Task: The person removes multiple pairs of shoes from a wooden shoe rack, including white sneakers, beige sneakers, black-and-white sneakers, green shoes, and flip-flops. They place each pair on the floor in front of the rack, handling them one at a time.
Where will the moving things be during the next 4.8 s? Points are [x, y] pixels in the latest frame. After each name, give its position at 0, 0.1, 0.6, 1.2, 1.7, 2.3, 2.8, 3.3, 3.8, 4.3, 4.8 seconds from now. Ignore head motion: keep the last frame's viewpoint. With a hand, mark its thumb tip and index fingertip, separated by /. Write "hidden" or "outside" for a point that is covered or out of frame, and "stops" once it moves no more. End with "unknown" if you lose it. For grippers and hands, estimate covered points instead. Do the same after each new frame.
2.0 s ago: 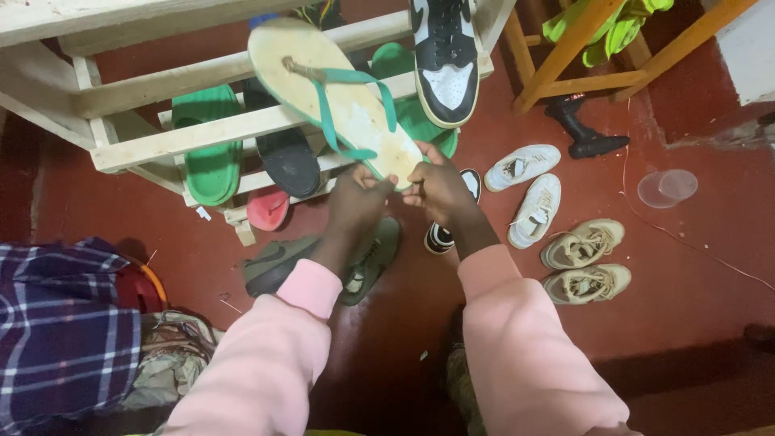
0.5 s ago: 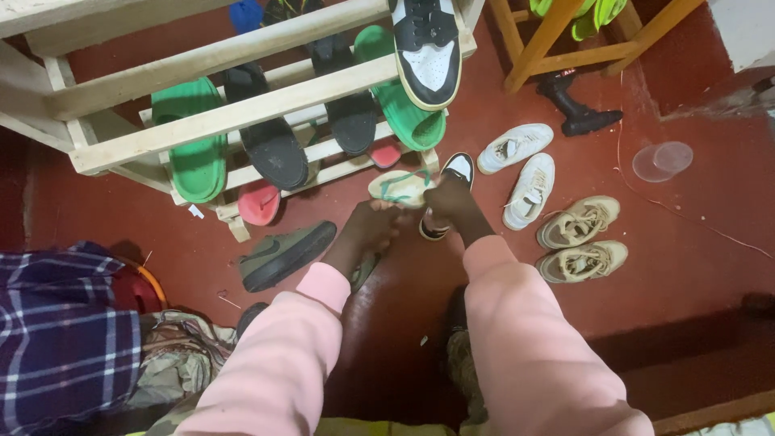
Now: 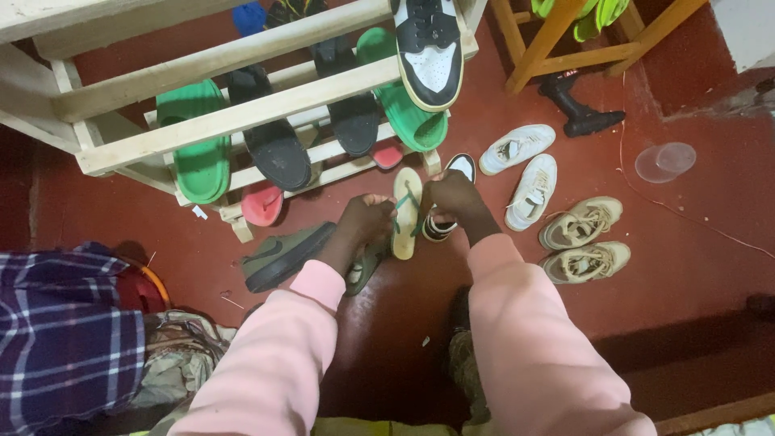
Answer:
black-and-white high-top sneaker: [427, 36] [427, 36] [427, 36] [427, 36] [427, 36] [427, 36] [434, 55] [437, 81] [476, 103] [517, 138] [544, 165]
left hand: [392, 201]/[396, 205] [391, 199]/[396, 203] [392, 194]/[394, 191] [393, 170]/[395, 163] [390, 145]/[393, 131] [400, 131]/[402, 122] [399, 121]/[396, 111] [423, 124]/[402, 113] [468, 161]/[453, 129] [497, 199]/[492, 159] [513, 210]/[506, 175]
right hand: [427, 187]/[431, 189] [426, 183]/[433, 182] [427, 173]/[430, 179] [448, 135]/[438, 138] [461, 115]/[449, 117] [450, 95]/[445, 100] [450, 107]/[445, 107] [471, 147]/[465, 134] [487, 189]/[479, 161] [498, 216]/[506, 208] [512, 227]/[511, 213]

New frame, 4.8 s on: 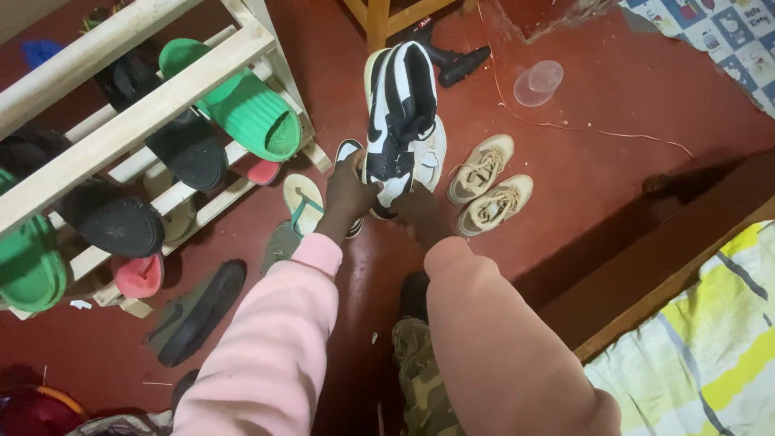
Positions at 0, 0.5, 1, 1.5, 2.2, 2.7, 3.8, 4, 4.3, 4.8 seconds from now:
black-and-white high-top sneaker: [397, 127] [394, 137] [399, 152] [388, 180] stops
left hand: [382, 185]/[363, 151] [381, 194]/[363, 159] [383, 198]/[360, 163] [383, 195]/[361, 167] [332, 179]/[325, 168] [312, 185]/[305, 174] [342, 171]/[343, 164] [347, 165]/[350, 164] [346, 165]/[350, 164] [310, 170]/[316, 167]
right hand: [392, 201]/[390, 185] [394, 204]/[395, 191] [401, 208]/[403, 199] [380, 194]/[384, 193] [333, 187]/[332, 180] [320, 185]/[318, 178] [355, 174]/[354, 170] [377, 170]/[382, 161] [382, 171]/[381, 166] [338, 169]/[333, 163]

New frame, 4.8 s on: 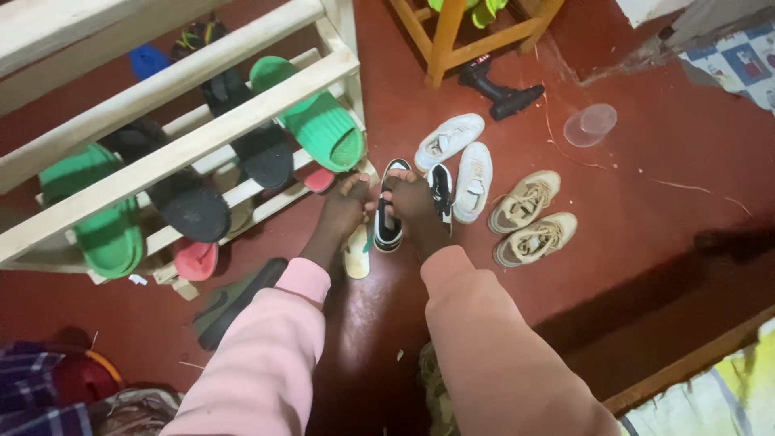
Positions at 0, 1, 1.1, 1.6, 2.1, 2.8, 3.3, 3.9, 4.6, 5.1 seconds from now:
white wooden shoe rack: [191, 148] [191, 148] [191, 148] [191, 148] [191, 148] [191, 148] [191, 148] [175, 138] [173, 131] [163, 132]
left hand: [366, 178]/[371, 177] [234, 175]/[218, 166] [220, 181]/[200, 165] [202, 175]/[159, 146] [194, 159]/[162, 144] [193, 160]/[162, 144] [191, 159]/[155, 138] [186, 144]/[152, 125] [181, 142]/[150, 120] [158, 178]/[136, 167]
right hand: [391, 181]/[385, 175] [276, 177]/[279, 148] [254, 170]/[248, 126] [235, 166]/[207, 116] [209, 158]/[202, 117] [206, 152]/[201, 123] [207, 148]/[193, 118] [211, 140]/[191, 110] [199, 136]/[189, 106] [182, 141]/[166, 109]

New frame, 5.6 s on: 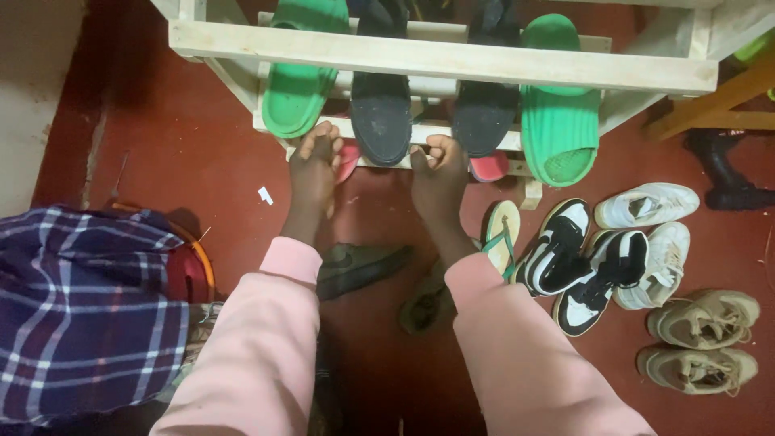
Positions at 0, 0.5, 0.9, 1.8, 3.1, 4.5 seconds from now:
black slide sandal: [381, 87] [380, 86] [381, 88] [384, 109] [375, 193] [406, 224]
left hand: [326, 128]/[335, 123] [321, 124]/[338, 121] [328, 123]/[344, 121] [343, 117]/[330, 101] [384, 181]/[376, 181] [403, 190]/[402, 192]
right hand: [415, 150]/[431, 140] [391, 149]/[401, 150] [393, 142]/[390, 151] [408, 180]/[406, 174] [434, 217]/[435, 206] [451, 217]/[447, 208]

